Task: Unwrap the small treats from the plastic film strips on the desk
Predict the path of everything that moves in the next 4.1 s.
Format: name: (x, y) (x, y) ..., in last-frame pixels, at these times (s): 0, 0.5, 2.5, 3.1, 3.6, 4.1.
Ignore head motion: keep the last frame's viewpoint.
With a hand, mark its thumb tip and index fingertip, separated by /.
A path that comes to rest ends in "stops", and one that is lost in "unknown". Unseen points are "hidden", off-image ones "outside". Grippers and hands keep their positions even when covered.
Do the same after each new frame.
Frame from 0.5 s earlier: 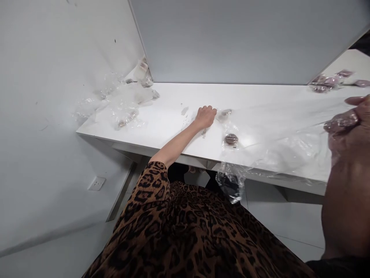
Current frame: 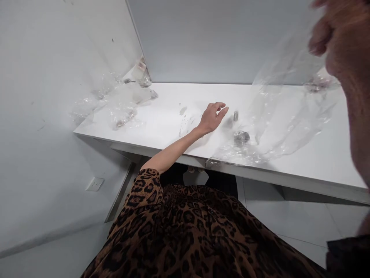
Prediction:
clear plastic film strip: hidden (242, 63) (160, 124) (182, 146) (129, 92) (108, 78)
left hand: (227, 107)/(226, 107) (239, 76)/(239, 73) (160, 122)/(158, 124) (188, 148)/(185, 135) (116, 69)/(121, 78) (149, 89)/(140, 81)

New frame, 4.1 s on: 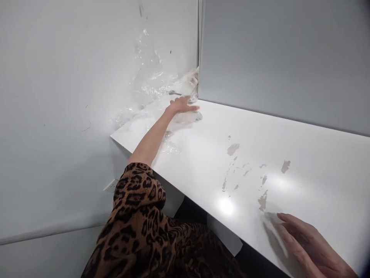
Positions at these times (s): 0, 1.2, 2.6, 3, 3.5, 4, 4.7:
clear plastic film strip: (188, 117) (301, 187) (348, 247) outside (328, 172) (327, 184) (333, 185)
brown wrapped treat: hidden hidden (288, 200) (351, 186) (290, 149) (310, 154) (331, 178)
left hand: (195, 108)/(188, 95) (290, 165)/(282, 165) (267, 173)/(302, 196) (322, 196)/(326, 187) (301, 173)/(281, 153) (316, 177)/(297, 149) (308, 198)/(313, 171)

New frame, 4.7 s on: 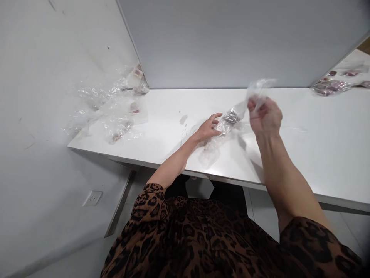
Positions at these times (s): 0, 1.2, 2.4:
clear plastic film strip: (231, 120) (227, 120) (245, 145)
brown wrapped treat: (231, 117) hidden (214, 126)
right hand: (263, 96)/(264, 101) (236, 109)/(236, 111) (298, 126)/(289, 127)

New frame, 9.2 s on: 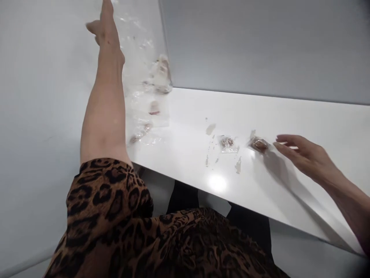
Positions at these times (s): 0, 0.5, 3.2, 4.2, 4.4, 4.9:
clear plastic film strip: (142, 133) (142, 133) (206, 154) (248, 175) (244, 175) (258, 161)
right hand: (274, 146)/(274, 141) (255, 149)/(253, 138) (258, 176)/(261, 164) (295, 224)/(294, 214) (313, 224)/(297, 211) (269, 170)/(261, 156)

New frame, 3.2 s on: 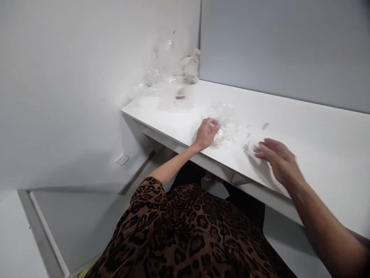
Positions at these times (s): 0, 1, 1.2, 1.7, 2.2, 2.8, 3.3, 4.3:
clear plastic film strip: (221, 130) (258, 150) (255, 151) (271, 140) (276, 121) (240, 137) (238, 143) (241, 142)
light brown wrapped treat: hidden hidden hidden hidden hidden hidden (266, 149) (330, 148)
left hand: (218, 125)/(216, 125) (257, 134)/(256, 134) (251, 125)/(254, 129) (282, 107)/(280, 110) (298, 86)/(300, 89) (224, 104)/(227, 106) (211, 114)/(213, 114) (206, 114)/(209, 114)
right hand: (261, 147)/(266, 142) (282, 174)/(283, 170) (296, 179)/(287, 173) (271, 147)/(268, 139) (260, 147)/(259, 137) (244, 145)/(242, 141) (287, 149)/(282, 145) (332, 141)/(330, 146)

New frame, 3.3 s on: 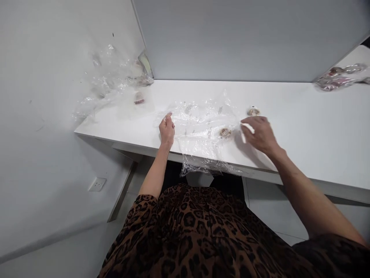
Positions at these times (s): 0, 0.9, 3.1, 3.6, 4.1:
clear plastic film strip: (199, 135) (201, 133) (105, 64) stops
light brown wrapped treat: (225, 133) (267, 117) (259, 123) stops
clear plastic film strip: (138, 104) (138, 104) (140, 107) (183, 131) (193, 131)
yellowish wrapped treat: (139, 96) (139, 96) (137, 96) (188, 118) (202, 120)
reddish wrapped treat: (139, 101) (139, 101) hidden (197, 126) (220, 132)
left hand: (169, 114)/(172, 113) (165, 115)/(169, 114) (144, 101)/(143, 103) (184, 102)/(183, 110) (187, 102)/(188, 108)
right hand: (239, 128)/(236, 125) (266, 112)/(267, 116) (222, 152)/(222, 138) (220, 149)/(220, 145) (218, 133)/(220, 125)

